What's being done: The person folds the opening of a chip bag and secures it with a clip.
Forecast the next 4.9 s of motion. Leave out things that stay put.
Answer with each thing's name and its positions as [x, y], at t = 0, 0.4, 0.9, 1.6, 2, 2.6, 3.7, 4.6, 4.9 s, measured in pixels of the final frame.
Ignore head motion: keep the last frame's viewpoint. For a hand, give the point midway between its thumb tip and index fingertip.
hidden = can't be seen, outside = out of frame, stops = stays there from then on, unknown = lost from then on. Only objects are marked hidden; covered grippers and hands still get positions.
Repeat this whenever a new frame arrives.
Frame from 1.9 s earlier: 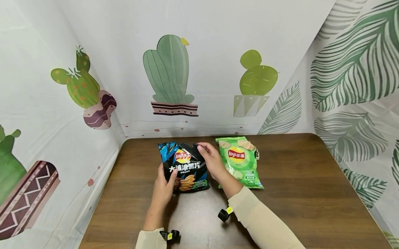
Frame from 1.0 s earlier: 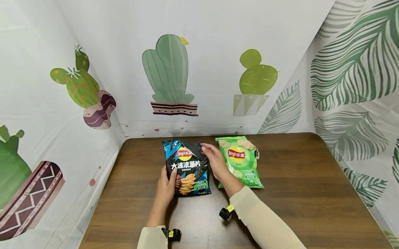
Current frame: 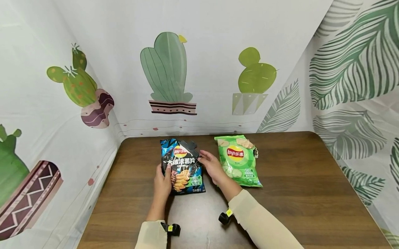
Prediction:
left hand: [168, 164] [165, 161] [162, 158] [162, 160] [162, 160] [160, 161] [157, 160] [162, 159] [165, 158]
right hand: [201, 154] [198, 162] [196, 165] [195, 167] [195, 168] [195, 169] [196, 165] [199, 160] [201, 158]

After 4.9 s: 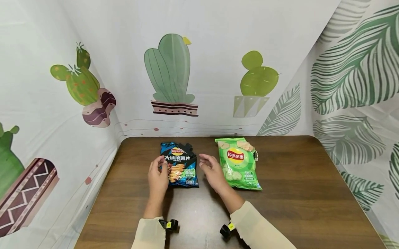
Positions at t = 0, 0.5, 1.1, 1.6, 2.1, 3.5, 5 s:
left hand: [165, 159] [170, 157] [175, 158] [179, 160] [184, 162] [194, 165] [208, 162]
right hand: [202, 160] [204, 157] [210, 154] [214, 152] [217, 150] [230, 149] [242, 153]

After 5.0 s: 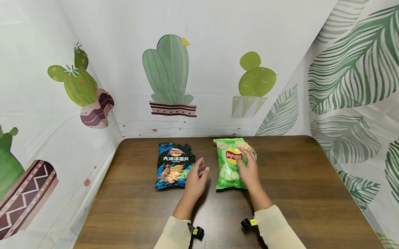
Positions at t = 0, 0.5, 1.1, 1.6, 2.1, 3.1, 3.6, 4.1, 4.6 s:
left hand: [207, 162] [211, 162] [216, 162] [219, 163] [221, 165] [221, 164] [218, 164] [211, 157] [203, 150]
right hand: [241, 153] [246, 153] [256, 155] [255, 159] [252, 161] [253, 159] [252, 157] [250, 156] [248, 155]

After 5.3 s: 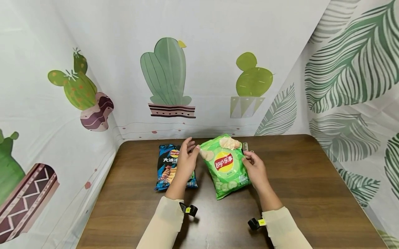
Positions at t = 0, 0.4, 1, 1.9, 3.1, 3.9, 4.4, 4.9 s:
green Lay's chip bag: [226, 167] [223, 168] [220, 171] [217, 173] stops
left hand: [197, 141] [198, 139] [206, 139] [208, 143] [209, 145] stops
right hand: [244, 155] [241, 155] [237, 158] [231, 156] [231, 155] [230, 152] [228, 156] [228, 157]

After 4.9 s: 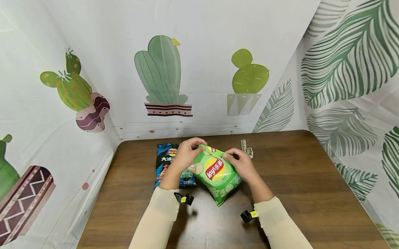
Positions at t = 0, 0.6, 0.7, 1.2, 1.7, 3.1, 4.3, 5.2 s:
right hand: [225, 155] [224, 154] [223, 154] [223, 156] [222, 155] [247, 150] [254, 151] [253, 154]

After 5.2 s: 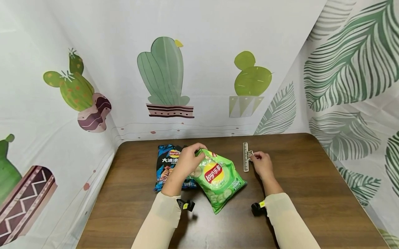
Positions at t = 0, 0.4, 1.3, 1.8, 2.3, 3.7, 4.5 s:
long clear piano-pattern clip: [246, 156] [248, 158] [247, 160] [245, 160] [241, 156] [235, 159] [234, 158]
right hand: [254, 156] [254, 155] [252, 152] [249, 154] [247, 151] [241, 154] [240, 153]

